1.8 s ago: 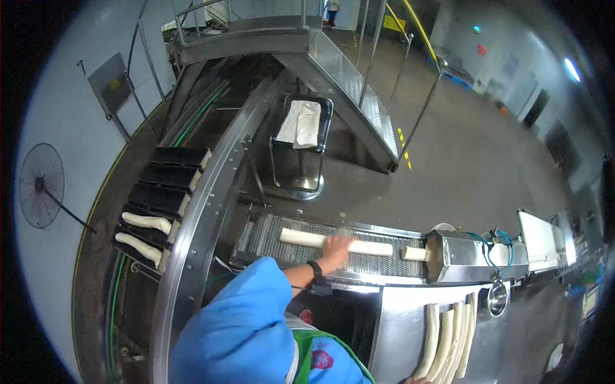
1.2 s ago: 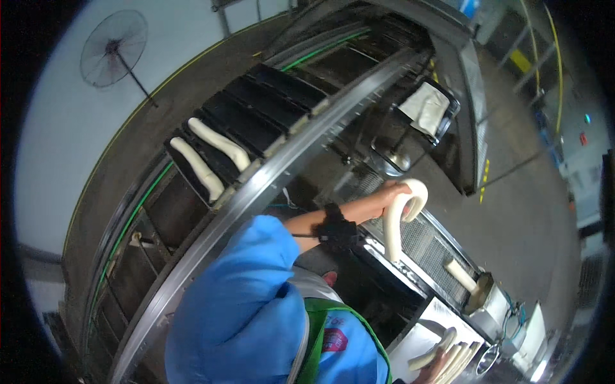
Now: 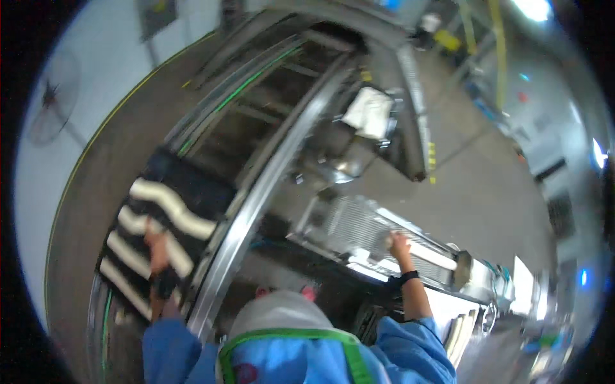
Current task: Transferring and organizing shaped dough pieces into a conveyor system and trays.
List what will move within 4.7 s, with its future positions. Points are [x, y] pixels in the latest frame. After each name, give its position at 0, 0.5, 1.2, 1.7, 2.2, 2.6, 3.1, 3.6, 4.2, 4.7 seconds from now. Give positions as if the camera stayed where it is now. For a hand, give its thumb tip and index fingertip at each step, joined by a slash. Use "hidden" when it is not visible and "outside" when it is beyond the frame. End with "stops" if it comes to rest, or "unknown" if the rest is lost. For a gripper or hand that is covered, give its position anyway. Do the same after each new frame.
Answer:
long dough roll: [160, 239] [145, 268] [145, 268] [145, 268] hidden hidden hidden hidden hidden hidden
long dough roll: [173, 206] [160, 239] [154, 250] [149, 291] hidden hidden hidden hidden hidden hidden
long dough roll: [423, 252] [420, 237] [175, 227] [156, 266] hidden hidden hidden hidden hidden hidden
long dough roll: hidden hidden hidden [421, 276] [440, 246] [456, 253] [438, 338] [440, 341] [442, 338] [446, 335]
long dough roll: hidden hidden hidden hidden hidden hidden [489, 275] [489, 275] [467, 259] [449, 253]
left hand: [166, 232]/[153, 220] [188, 255]/[186, 257] [181, 263]/[169, 255] [179, 247]/[173, 238] [278, 216]/[281, 209] [334, 229]/[337, 223] [401, 249]/[404, 246] [406, 259]/[409, 257] [415, 252]/[420, 246] [418, 249]/[425, 239]
right hand: [392, 247]/[391, 230] [408, 220]/[410, 201] [212, 241]/[198, 224] [288, 254]/[278, 241] [391, 238]/[393, 224] [419, 238]/[428, 231] [422, 365]/[430, 363] [426, 323]/[436, 322] [420, 325]/[427, 319] [427, 335]/[440, 334]

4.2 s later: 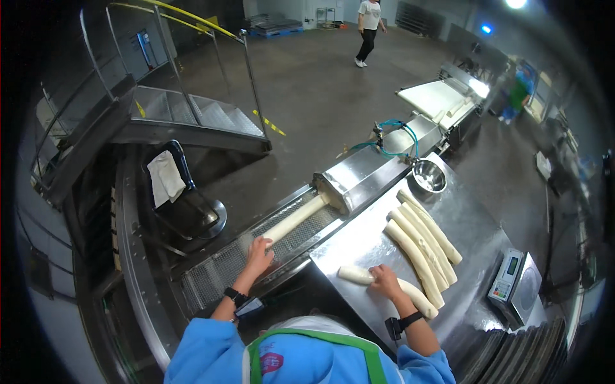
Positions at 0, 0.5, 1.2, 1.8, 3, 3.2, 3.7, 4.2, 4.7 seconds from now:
long dough roll: [419, 260] [419, 260] [419, 260] [419, 260] [419, 260] [419, 260] [419, 260] [409, 255] [285, 280]
long dough roll: [394, 285] [401, 269] [410, 266] [315, 282] outside [137, 375] stops
long dough roll: [291, 222] [288, 224] [255, 259] [125, 361] outside outside [138, 370] stops
long dough roll: hidden hidden [332, 185] [332, 185] [332, 185] [332, 185] [332, 185] [244, 255] [176, 270]
left hand: [274, 254]/[273, 243] [285, 237]/[280, 222] [269, 252]/[270, 248] [136, 327]/[143, 317] outside outside [182, 322]/[172, 311] [223, 281]/[215, 268] [143, 317]/[143, 301]
right hand: [373, 280]/[373, 269] [395, 275]/[405, 259] [415, 292]/[424, 275] [317, 276]/[319, 257] [160, 376]/[153, 371] [155, 369]/[146, 364] [262, 288]/[255, 272] [412, 281]/[424, 272] [300, 275]/[300, 263]

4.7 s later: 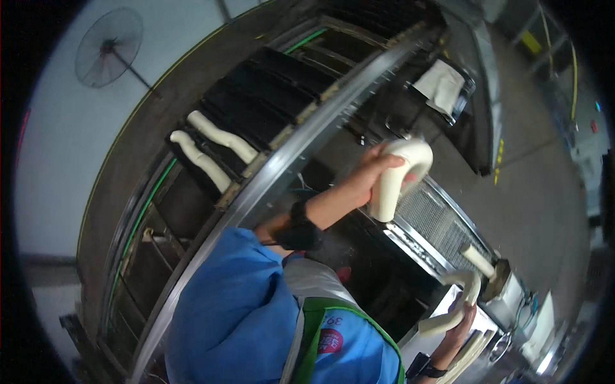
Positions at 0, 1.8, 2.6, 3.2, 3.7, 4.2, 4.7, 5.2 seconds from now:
long dough roll: [469, 300] [187, 169] [172, 212] [146, 212] hidden hidden hidden hidden
long dough roll: [408, 154] [129, 226] [129, 226] [129, 226] hidden hidden hidden hidden
long dough roll: [478, 261] [421, 188] [157, 194] [157, 194] hidden hidden hidden hidden
long dough roll: hidden hidden hidden [463, 244] [479, 246] [486, 333] [426, 380] [425, 367]
left hand: [401, 163]/[404, 149] [206, 185]/[197, 173] [185, 199]/[177, 190] [159, 149]/[158, 145] [314, 149]/[320, 144] [380, 174]/[386, 173] [411, 208]/[418, 207] [384, 203]/[388, 201]
right hand: [467, 304]/[465, 292] [443, 179]/[442, 168] [249, 169]/[249, 169] [371, 199]/[373, 195] [428, 218]/[430, 208] [464, 345]/[477, 343] [424, 357]/[438, 359] [412, 330]/[417, 322]

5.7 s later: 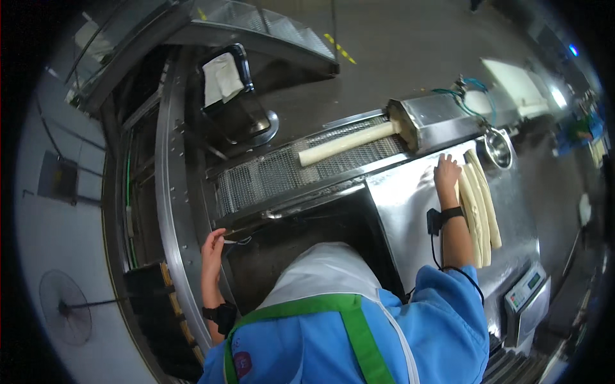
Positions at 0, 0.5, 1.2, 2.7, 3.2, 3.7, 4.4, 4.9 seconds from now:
long dough roll: [455, 206] [448, 219] [448, 219] [448, 219] [440, 227] [439, 235] [192, 254] [113, 267]
long dough roll: [348, 142] [334, 148] [396, 161] [443, 218] [441, 229] [439, 230] [267, 224] [127, 265]
long dough roll: hidden hidden [375, 134] [375, 134] [375, 134] [294, 162] [95, 286] [143, 308]
left hand: [222, 236]/[225, 230] [219, 262]/[220, 255] [229, 227]/[233, 220] [265, 223]/[266, 216] [284, 202]/[283, 191] [284, 177]/[276, 169] [112, 258]/[107, 240] [166, 280]/[168, 281]
right hand: [435, 166]/[438, 159] [302, 161]/[296, 152] [407, 170]/[416, 150] [437, 203]/[451, 188] [434, 261]/[453, 245] [440, 265]/[454, 252] [305, 201]/[310, 169] [135, 253]/[134, 242]

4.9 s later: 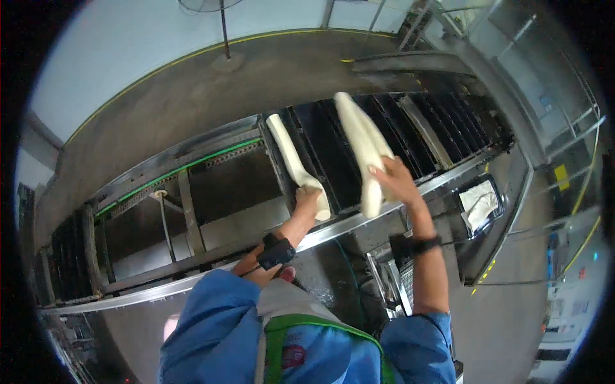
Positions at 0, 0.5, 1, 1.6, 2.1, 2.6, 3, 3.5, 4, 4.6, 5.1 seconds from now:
long dough roll: [377, 142] [333, 157] [294, 171] [294, 171] [294, 171] [294, 171] [294, 171] [294, 171] [294, 171] hidden hidden
long dough roll: [365, 156] [293, 162] [257, 162] [250, 173] [256, 175] [225, 173] [237, 172] [226, 181] [226, 181] hidden hidden
long dough roll: [297, 168] [269, 169] [230, 190] [230, 190] [230, 190] [230, 190] [230, 190] [230, 190] [230, 190] hidden hidden
long dough roll: hidden hidden [437, 331] [457, 300] [391, 140] [308, 160] [308, 160] [304, 161] [317, 161] [317, 161] hidden
long dough roll: hidden hidden hidden hidden hidden [450, 338] [459, 325] [469, 189] [366, 159] [362, 178] hidden
left hand: [322, 189]/[315, 185] [284, 200]/[272, 185] [268, 193]/[261, 170] [268, 212]/[262, 190] [280, 217]/[269, 196] [249, 218]/[246, 196] [271, 204]/[273, 187] [326, 190]/[329, 178] [347, 176]/[349, 168] [420, 199]/[423, 197] [430, 232]/[431, 231]
right hand: [381, 172]/[386, 165] [341, 186]/[334, 181] [430, 319]/[436, 306] [464, 304]/[463, 297] [406, 155]/[403, 152] [437, 314]/[442, 303] [461, 307]/[469, 298] [497, 220]/[509, 214] [406, 231]/[406, 216] [442, 297]/[451, 294] [452, 299]/[458, 295]

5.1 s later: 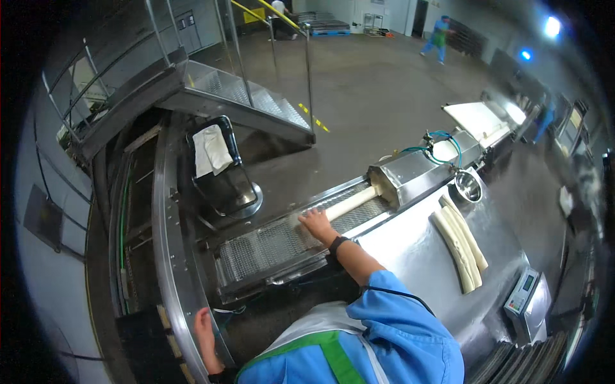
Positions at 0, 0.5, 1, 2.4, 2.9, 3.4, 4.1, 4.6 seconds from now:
long dough roll: [341, 206] [424, 235] [449, 281] [434, 242] [434, 242] [434, 242] [447, 246] [441, 257]
long dough roll: hidden hidden [371, 193] [347, 201] [349, 197] [423, 255] [444, 258] [433, 274]
left hand: [208, 315]/[208, 310] [238, 282]/[240, 276] [258, 276]/[260, 270] [229, 332]/[227, 327] [224, 328]/[221, 323] [258, 286]/[257, 281] [276, 288]/[276, 283] [324, 233]/[323, 223]
right hand: [309, 226]/[303, 216] [447, 247]/[448, 242] [424, 263]/[433, 249] [319, 215]/[314, 209] [330, 201]/[330, 187] [440, 285]/[446, 265] [441, 263]/[452, 248] [437, 310]/[447, 296]

